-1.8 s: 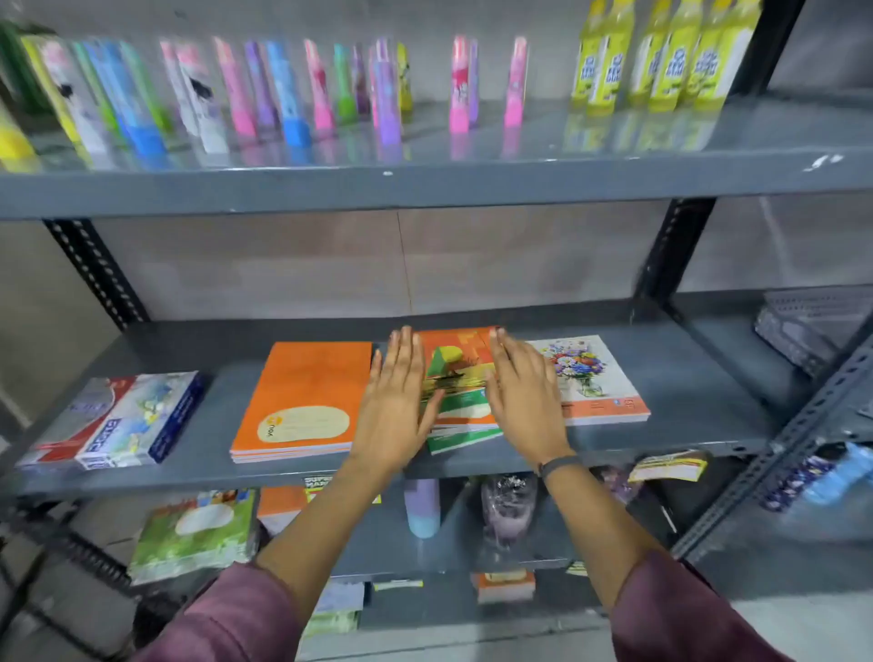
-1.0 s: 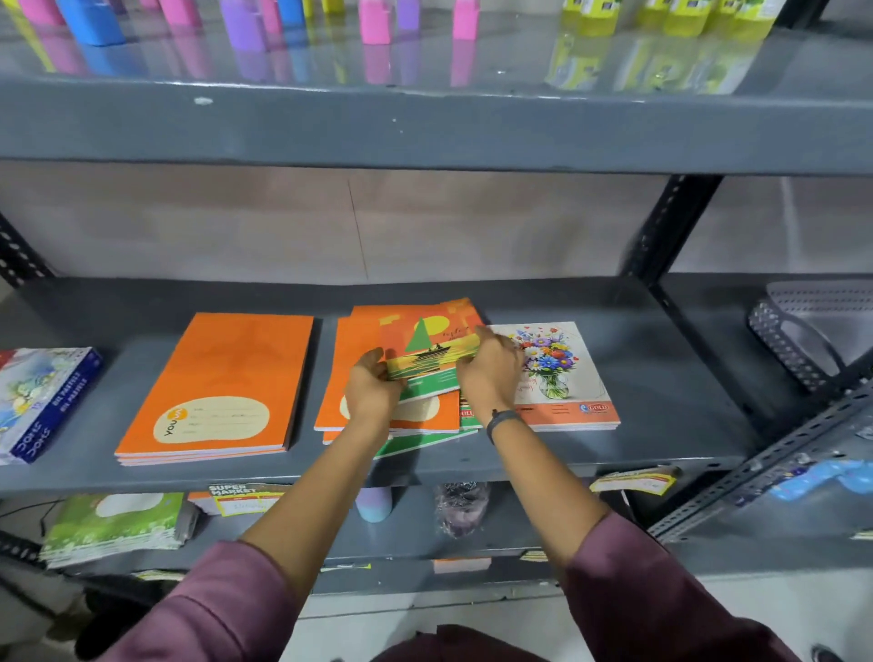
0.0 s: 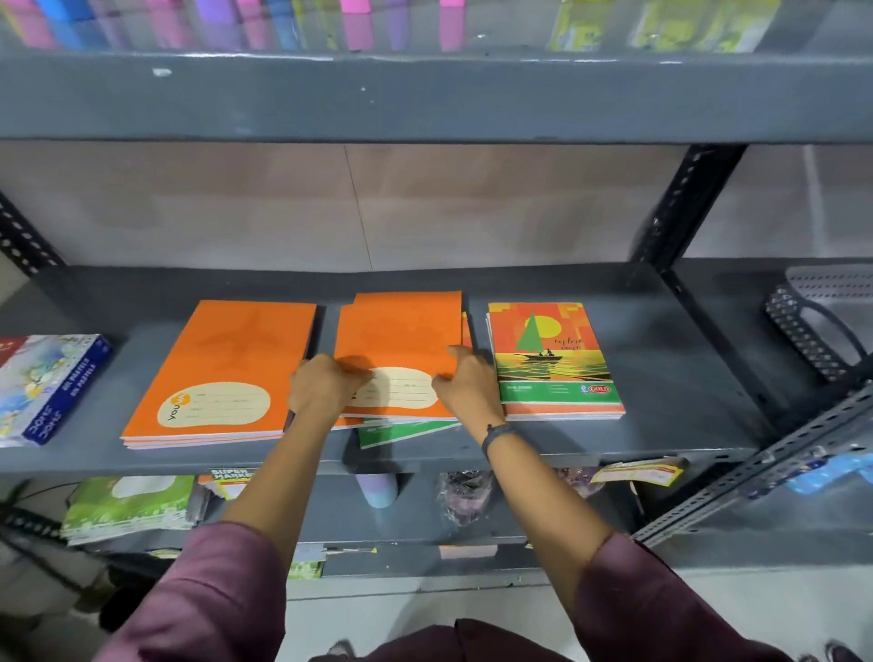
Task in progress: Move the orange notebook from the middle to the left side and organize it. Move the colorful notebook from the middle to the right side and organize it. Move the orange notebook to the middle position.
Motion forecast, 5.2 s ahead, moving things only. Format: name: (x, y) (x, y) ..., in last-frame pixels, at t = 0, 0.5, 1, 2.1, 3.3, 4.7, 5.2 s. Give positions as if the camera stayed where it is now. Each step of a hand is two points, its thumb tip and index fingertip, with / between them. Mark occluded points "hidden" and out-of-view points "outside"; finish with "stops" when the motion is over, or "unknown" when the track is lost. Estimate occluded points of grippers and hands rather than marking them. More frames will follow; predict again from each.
orange notebook: (398, 358) (352, 330) (200, 369) (212, 372) (212, 372) hidden hidden
sailboat cover notebook: hidden (444, 354) (444, 354) (445, 341) (557, 351) stops
orange notebook: (409, 298) (409, 298) (409, 298) (409, 298) (396, 352) (212, 368) (212, 368)
sailboat cover notebook: (402, 433) (402, 433) (402, 433) (402, 433) (402, 433) (394, 380) (426, 357)
left hand: (371, 372)/(336, 381) (306, 350)/(281, 347) (160, 390)/(135, 405) (407, 345)/(401, 335) (362, 358)/(343, 365) (359, 406)/(362, 383) (366, 364)/(367, 364)
right hand: (438, 375)/(447, 349) (384, 357)/(399, 340) (244, 404)/(275, 403) (473, 326)/(489, 312) (427, 369)/(449, 346) (418, 374)/(436, 360) (469, 338)/(479, 318)

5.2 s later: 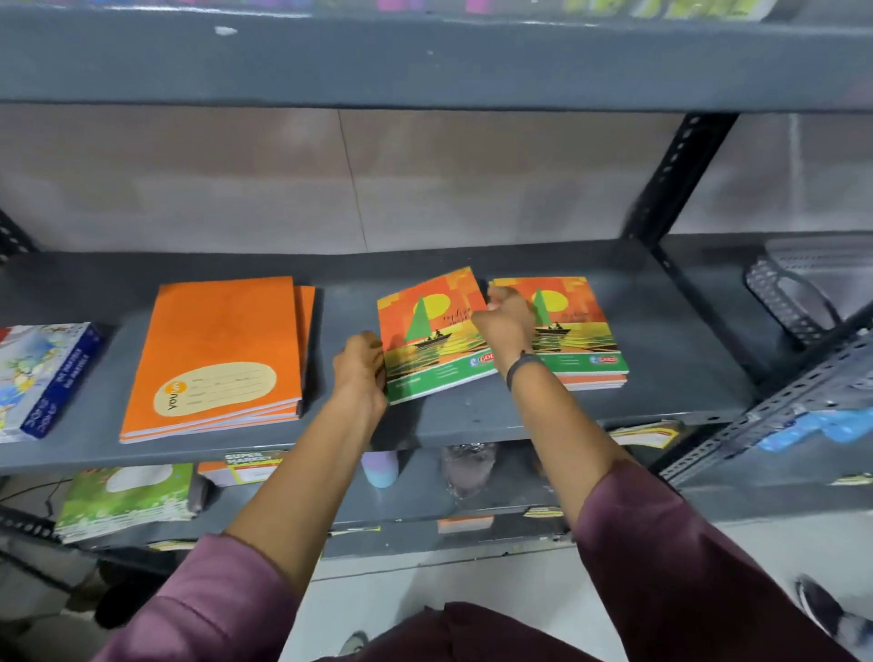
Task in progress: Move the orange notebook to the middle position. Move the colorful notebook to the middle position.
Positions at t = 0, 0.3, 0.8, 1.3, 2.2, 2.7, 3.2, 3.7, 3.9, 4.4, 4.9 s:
sailboat cover notebook: (435, 334) (540, 315) (560, 326) stops
stack of orange notebooks: (306, 334) (306, 334) (306, 334) (306, 334) (306, 334) (306, 334) (226, 420) (231, 418) (231, 420) (231, 418) (219, 423)
flower cover notebook stack: (592, 381) (592, 381) (574, 385) stops
left hand: (376, 344)/(379, 343) (484, 323)/(485, 317) (531, 340)/(522, 345) (545, 394)/(515, 353) (540, 396)/(512, 357) (293, 335)/(293, 322) (177, 364)/(151, 370) (172, 442)/(162, 372) (175, 433)/(157, 381) (175, 431)/(156, 390) (160, 405)/(157, 377)
right hand: (477, 315)/(484, 295) (585, 302)/(588, 290) (592, 316)/(596, 351) (589, 395)/(597, 352) (592, 399)/(607, 335) (374, 337)/(410, 312) (246, 363)/(282, 355) (246, 433)/(289, 382) (247, 437)/(293, 390) (262, 430)/(295, 395) (239, 397)/(263, 365)

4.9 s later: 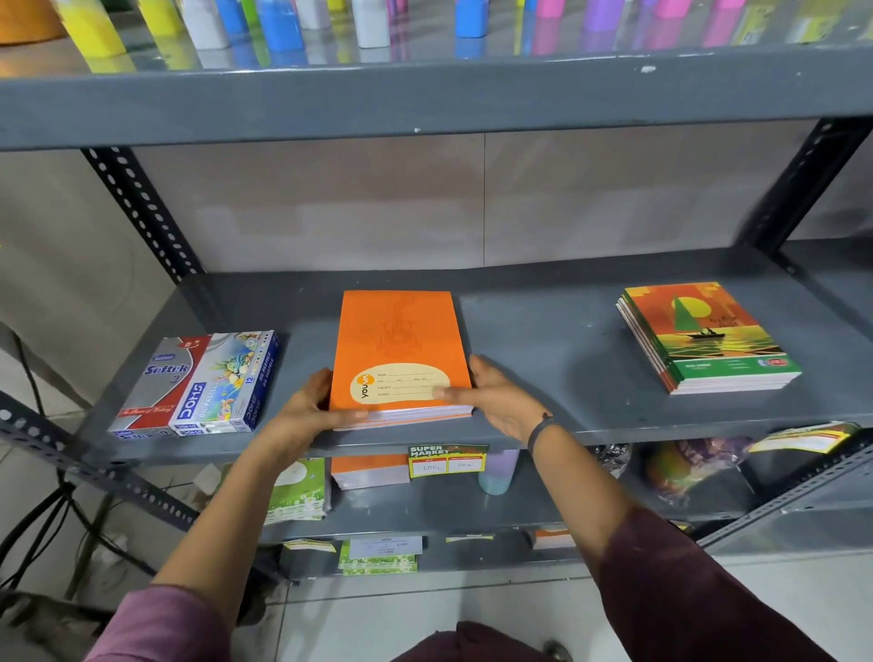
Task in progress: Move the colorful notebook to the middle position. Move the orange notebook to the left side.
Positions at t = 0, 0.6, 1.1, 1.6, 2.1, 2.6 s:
orange notebook: (400, 349) (431, 347) (477, 342) (485, 342) stops
sailboat cover notebook: (708, 330) (708, 330) (708, 330) (697, 329) (684, 329) (611, 327)
stack of orange notebooks: (402, 418) (432, 412) (486, 407) stops
flower cover notebook stack: (734, 385) (734, 385) (734, 385) (696, 388) (700, 383) (625, 382)
left hand: (368, 398)/(345, 376) (378, 368)/(381, 359) (420, 343)/(423, 344) (657, 351)/(633, 341) (659, 352)/(655, 350) (578, 355)/(564, 345)
right hand: (431, 392)/(437, 365) (481, 349)/(483, 347) (531, 345)/(530, 343) (729, 327)/(735, 316) (758, 327)/(745, 334) (674, 325)/(679, 327)

